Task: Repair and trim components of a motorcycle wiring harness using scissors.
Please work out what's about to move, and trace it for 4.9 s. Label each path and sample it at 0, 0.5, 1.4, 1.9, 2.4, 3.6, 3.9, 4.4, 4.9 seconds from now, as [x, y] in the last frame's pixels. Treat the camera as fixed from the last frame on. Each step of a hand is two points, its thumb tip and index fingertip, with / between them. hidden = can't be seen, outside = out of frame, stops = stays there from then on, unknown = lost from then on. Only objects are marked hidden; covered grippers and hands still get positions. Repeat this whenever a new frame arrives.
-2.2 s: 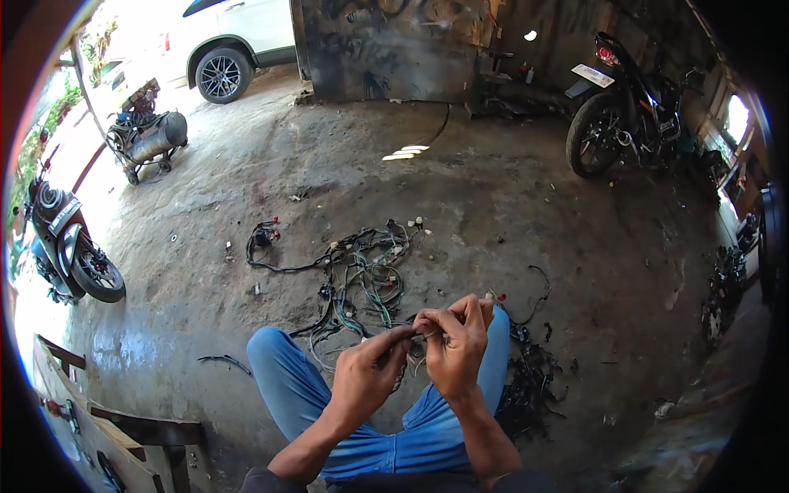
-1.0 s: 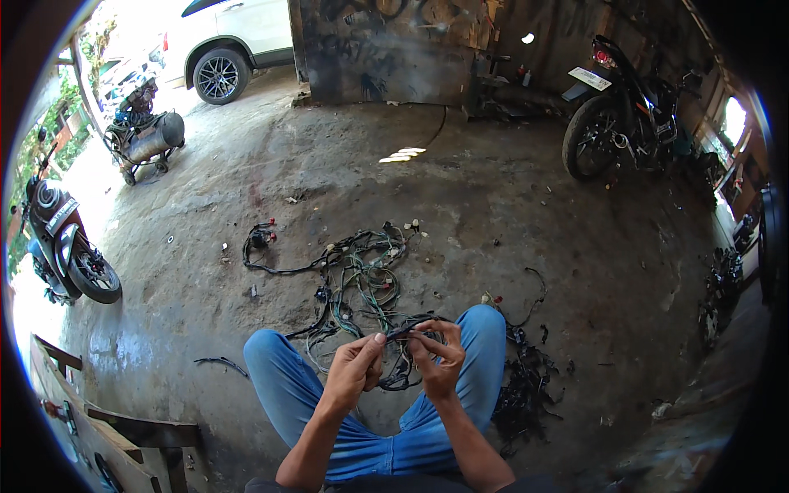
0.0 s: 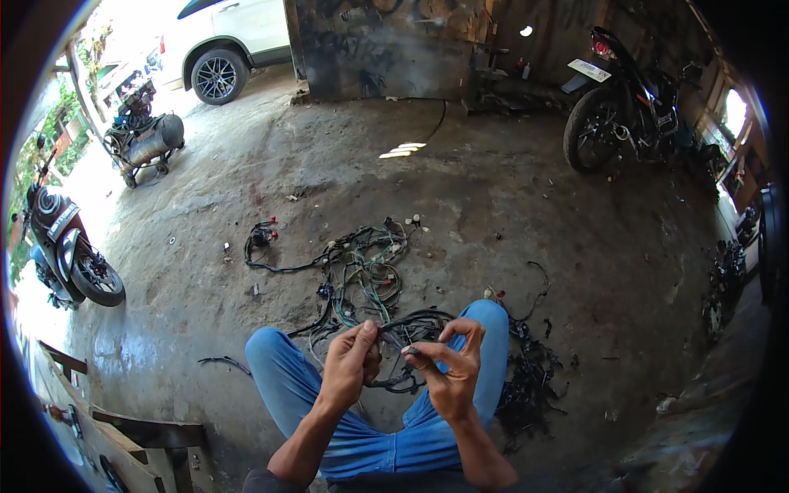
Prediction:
strip of black tape: [408, 352] [426, 326] hidden hidden hidden hidden hidden hidden [399, 295]
left hand: [370, 325]/[376, 350] [382, 348]/[393, 345] [381, 347]/[378, 346] [386, 360]/[389, 354] [395, 331]/[393, 313] [392, 346]/[389, 335] [385, 325]/[379, 317] [372, 316]/[380, 331] [385, 331]/[392, 316]
right hand: [409, 355]/[415, 346] [416, 317]/[417, 312] [395, 359]/[400, 346] [399, 323]/[406, 324] [405, 331]/[395, 346] [405, 336]/[410, 336] [391, 323]/[397, 330] [409, 326]/[405, 332] [399, 287]/[399, 272]

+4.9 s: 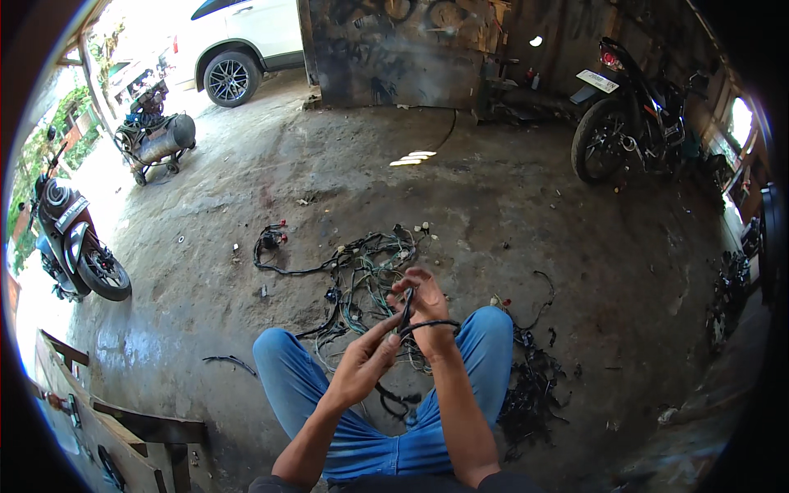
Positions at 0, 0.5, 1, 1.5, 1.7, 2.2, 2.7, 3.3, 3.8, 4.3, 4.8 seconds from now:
strip of black tape: [408, 299] [408, 312] [407, 328] [395, 292] [391, 281] hidden hidden hidden hidden hidden hidden
left hand: [393, 334]/[401, 319] [389, 331]/[391, 302] [389, 321]/[389, 312] [395, 338]/[411, 332] [383, 340]/[389, 325] [333, 294]/[339, 277] [377, 336]/[384, 313] [369, 330]/[364, 318] [319, 345]/[334, 337] [332, 353]/[342, 348] [370, 342]/[326, 303]
right hand: [408, 291]/[409, 277] [417, 324]/[429, 306] [407, 334]/[411, 325] [418, 319]/[409, 319] [392, 282]/[385, 284] [371, 322]/[364, 317] [379, 314]/[382, 306] [380, 324]/[374, 322] [371, 338]/[362, 347] [339, 336]/[334, 344] [386, 346]/[395, 321]

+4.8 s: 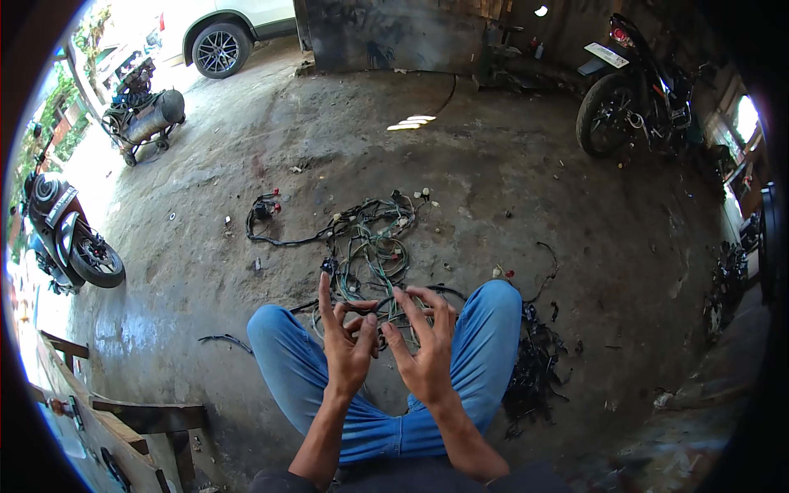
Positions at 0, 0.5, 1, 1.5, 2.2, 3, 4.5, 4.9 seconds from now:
left hand: [370, 319]/[322, 278] [374, 311]/[334, 280] [352, 308]/[369, 311] [375, 303]/[360, 288] [337, 283]/[360, 286] [363, 330]/[360, 332] [376, 358]/[363, 351] [384, 316]/[395, 312]
right hand: [389, 325]/[398, 297] [373, 306]/[376, 296] [372, 323]/[375, 318] [382, 350]/[383, 336] [400, 320]/[398, 315] [422, 305]/[433, 282] [419, 275]/[426, 271] [423, 265]/[420, 253]

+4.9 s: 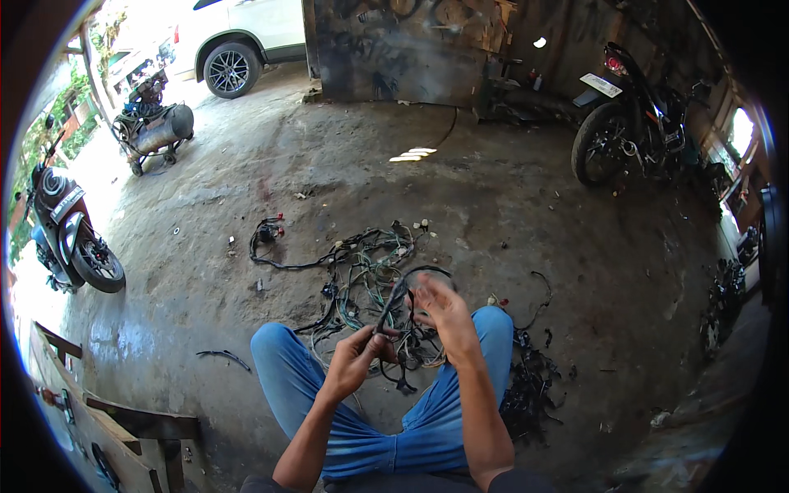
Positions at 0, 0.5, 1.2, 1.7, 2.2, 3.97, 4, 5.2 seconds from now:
motorcycle wiring harness: [375, 291] [378, 288] [380, 288] [385, 287] [388, 287] [387, 283] [388, 283] [356, 285]
left hand: [382, 337]/[393, 334] [344, 301]/[365, 292] [376, 312]/[398, 304] [400, 328]/[420, 326] [338, 323]/[340, 287] [400, 335]/[401, 311] [396, 335]/[398, 312] [385, 350]/[378, 310]
right hand: [420, 291]/[418, 280] [387, 375]/[393, 349] [406, 378]/[414, 364] [438, 341]/[437, 360] [543, 346]/[540, 338] [453, 424]/[457, 413] [450, 423]/[454, 412] [433, 349]/[436, 342]

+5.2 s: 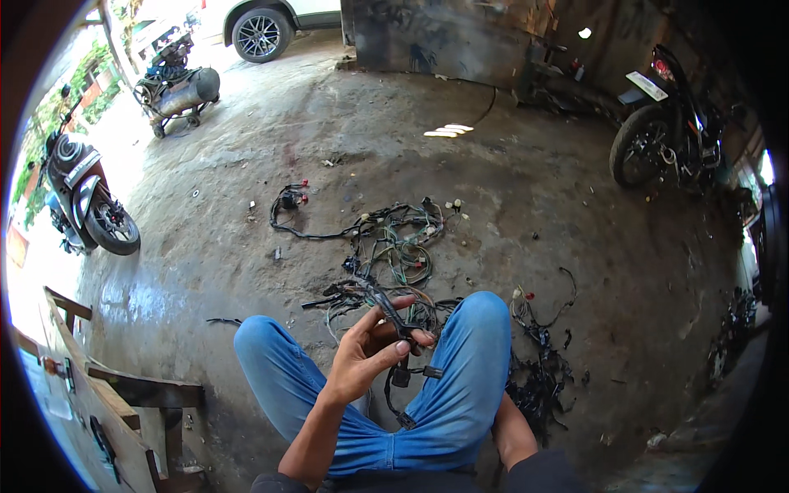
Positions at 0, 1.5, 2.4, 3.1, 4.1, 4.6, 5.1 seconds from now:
motorcycle wiring harness: [385, 269] [393, 265] [396, 269] [402, 272] stops
orange-handled scissors: hidden [448, 398] [442, 388] [457, 396] [442, 385] [451, 390] [467, 397]
left hand: [410, 344]/[406, 298] [423, 345]/[442, 321] [428, 342]/[425, 348] [424, 348]/[424, 354] [435, 347]/[428, 347] [434, 352]/[430, 344] [419, 361]/[418, 352]
right hand: [452, 336]/[455, 329] [451, 411]/[425, 400] [446, 393]/[429, 398] [490, 379]/[445, 413] [427, 387]/[434, 394] [462, 382]/[442, 406] [495, 370]/[464, 415]

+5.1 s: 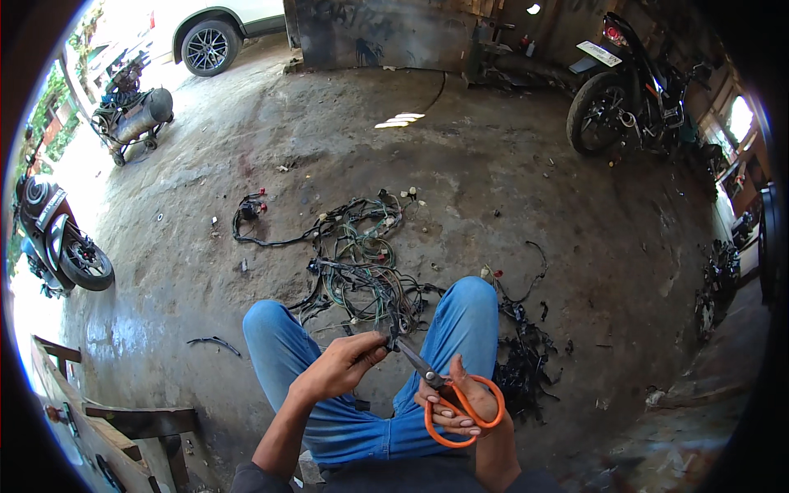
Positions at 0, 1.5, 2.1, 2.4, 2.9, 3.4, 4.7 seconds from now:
orange-handled scissors: [438, 383] [425, 363] [449, 357] [445, 369] [425, 369] [427, 372] [434, 362]
left hand: [385, 353]/[384, 345] [411, 354]/[410, 348] [389, 330]/[397, 295] [388, 324]/[402, 313] [403, 326]/[412, 324] [409, 338]/[405, 334] [420, 342]/[413, 320]
right hand: [462, 353]/[438, 402] [425, 360]/[411, 381] [463, 362]/[417, 352] [452, 373]/[417, 371] [422, 371]/[402, 380] [421, 374]/[414, 389] [432, 363]/[420, 381]

